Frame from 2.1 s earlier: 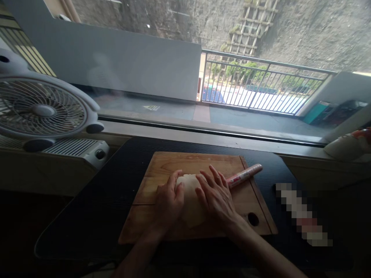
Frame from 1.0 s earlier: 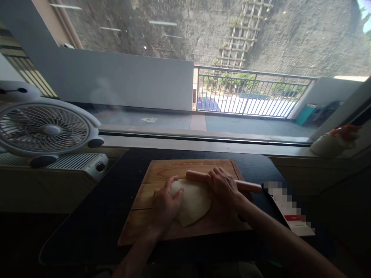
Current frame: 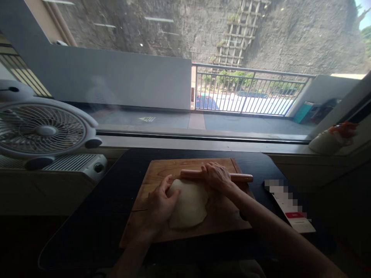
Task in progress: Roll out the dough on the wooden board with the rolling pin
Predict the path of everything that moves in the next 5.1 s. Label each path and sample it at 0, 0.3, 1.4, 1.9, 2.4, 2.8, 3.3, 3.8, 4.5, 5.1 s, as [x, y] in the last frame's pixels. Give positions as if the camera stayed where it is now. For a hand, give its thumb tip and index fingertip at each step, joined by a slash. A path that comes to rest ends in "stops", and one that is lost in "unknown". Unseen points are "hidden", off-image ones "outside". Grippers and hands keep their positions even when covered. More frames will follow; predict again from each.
wooden rolling pin: [217, 176] [216, 177] [218, 180] [217, 173] [221, 179] [222, 180] [222, 181] [224, 185] [208, 179] [172, 199]
flat piece of dough: [188, 203] [187, 205] [186, 203] [185, 202] [188, 201] [189, 199] [189, 198] [190, 197] [189, 198] [195, 198]
left hand: [178, 190]/[171, 177] [177, 192]/[171, 180] [182, 196]/[180, 185] [186, 210]/[182, 193] [187, 213]/[187, 192] [190, 210]/[188, 186] [194, 205]/[184, 186] [188, 205]/[179, 186] [183, 199]/[175, 180] [192, 181]/[187, 170]
right hand: [204, 168]/[208, 174] [203, 168]/[207, 174] [203, 169]/[206, 173] [201, 169]/[205, 173] [205, 170]/[209, 174] [209, 168]/[212, 172] [207, 170]/[211, 175] [211, 175]/[214, 180] [208, 183]/[207, 179] [228, 173]/[220, 163]

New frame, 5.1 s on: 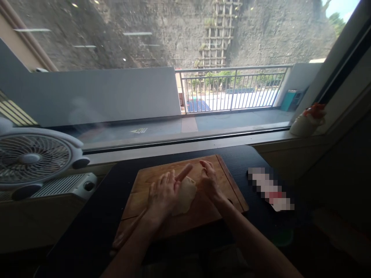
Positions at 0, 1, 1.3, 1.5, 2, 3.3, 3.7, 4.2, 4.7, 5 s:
wooden rolling pin: [158, 201] [158, 196] [156, 189] [152, 191] [145, 191] hidden [145, 198] [156, 198] [157, 191] [153, 195]
left hand: [175, 181]/[171, 172] [169, 193]/[171, 177] [177, 169]/[174, 166] [176, 175]/[176, 171] [172, 168]/[171, 169] unknown
right hand: [208, 168]/[200, 160] [193, 202]/[188, 190] [193, 203]/[189, 190] [193, 202]/[188, 190] [194, 203]/[187, 191] [169, 215]/[164, 206] [192, 212]/[182, 210] [190, 203]/[185, 191] [188, 185]/[198, 180] [191, 184]/[193, 181]

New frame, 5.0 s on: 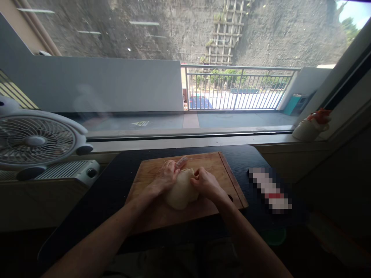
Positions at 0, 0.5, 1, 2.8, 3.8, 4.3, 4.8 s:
wooden rolling pin: [155, 185] [151, 186] [157, 191] [142, 197] [150, 205] [156, 209] [158, 204]
left hand: [179, 170]/[178, 167] [178, 173]/[176, 166] [175, 176]/[175, 167] [174, 171]/[170, 168] [176, 185]/[177, 172] [183, 191]/[179, 175] [185, 188]/[183, 173]
right hand: [193, 178]/[195, 175] [197, 171]/[193, 170] [198, 170]/[195, 167] [199, 176]/[197, 171] [195, 171]/[194, 162] stops

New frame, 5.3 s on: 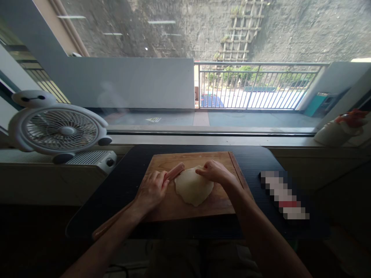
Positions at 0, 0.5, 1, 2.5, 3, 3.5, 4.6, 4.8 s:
wooden rolling pin: [144, 197] [142, 200] [151, 187] [145, 193] [147, 195] [146, 189] [154, 205] [150, 192]
flat piece of dough: [194, 186] [190, 186] [192, 175] [197, 185] [198, 184] [196, 184] [200, 186] [197, 184]
left hand: [169, 180]/[169, 174] [169, 183]/[168, 174] [179, 172]/[178, 164] [179, 183]/[182, 171] [187, 183]/[187, 168] [183, 170]/[181, 164] [192, 183]/[190, 167] [186, 168]/[183, 163]
right hand: [198, 170]/[204, 173] [202, 181]/[198, 166] [205, 164]/[204, 165] [206, 165]/[205, 167] stops

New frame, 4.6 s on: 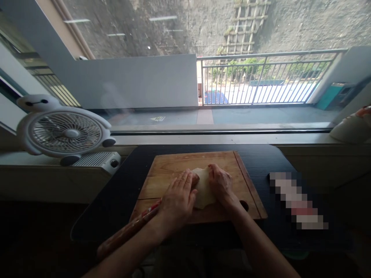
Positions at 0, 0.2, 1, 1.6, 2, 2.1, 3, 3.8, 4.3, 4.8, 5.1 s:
wooden rolling pin: [155, 210] [151, 195] [154, 186] [152, 190] [155, 191] [155, 202] [151, 199] [150, 188] [153, 184] [153, 182] [154, 190]
flat piece of dough: [203, 188] [200, 186] [201, 186] [202, 182] [203, 183] [204, 182] [206, 180] [200, 180] stops
left hand: [195, 186]/[193, 169] [188, 170]/[185, 164] [188, 173]/[188, 170] [190, 173]/[188, 165] [190, 172]/[188, 164] [195, 187]/[195, 170] [188, 187]/[189, 173] [186, 167]/[185, 160] [188, 162]/[185, 158] [187, 160]/[184, 156] [192, 183]/[191, 168]
right hand: [212, 168]/[209, 168] [212, 168]/[209, 167] [210, 178]/[213, 179] [212, 164]/[212, 169] [212, 164]/[212, 170] [212, 164]/[212, 170] [206, 164]/[208, 163] [212, 166]/[211, 166] stops

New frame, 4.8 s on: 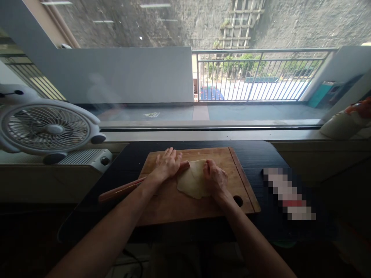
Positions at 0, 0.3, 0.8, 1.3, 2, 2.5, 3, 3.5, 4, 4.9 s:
wooden rolling pin: [146, 181] [146, 190] [137, 196] [147, 182] [141, 178] [143, 194] [142, 190] [143, 184] [145, 188] [146, 182]
left hand: [182, 158]/[178, 154] [187, 181]/[185, 166] [175, 196]/[178, 184] [177, 170]/[179, 163] [162, 180]/[167, 168] [168, 177]/[170, 169] [175, 169]/[175, 165] [174, 165]/[174, 163] [177, 173]/[178, 164] [179, 171]/[178, 164]
right hand: [207, 164]/[206, 163] [207, 165]/[206, 164] [206, 161]/[204, 166] [201, 165]/[200, 167] [202, 164]/[201, 168] [202, 166]/[202, 169] [202, 166]/[202, 169] [202, 166]/[202, 170] [201, 165]/[202, 171] [202, 166]/[204, 168]

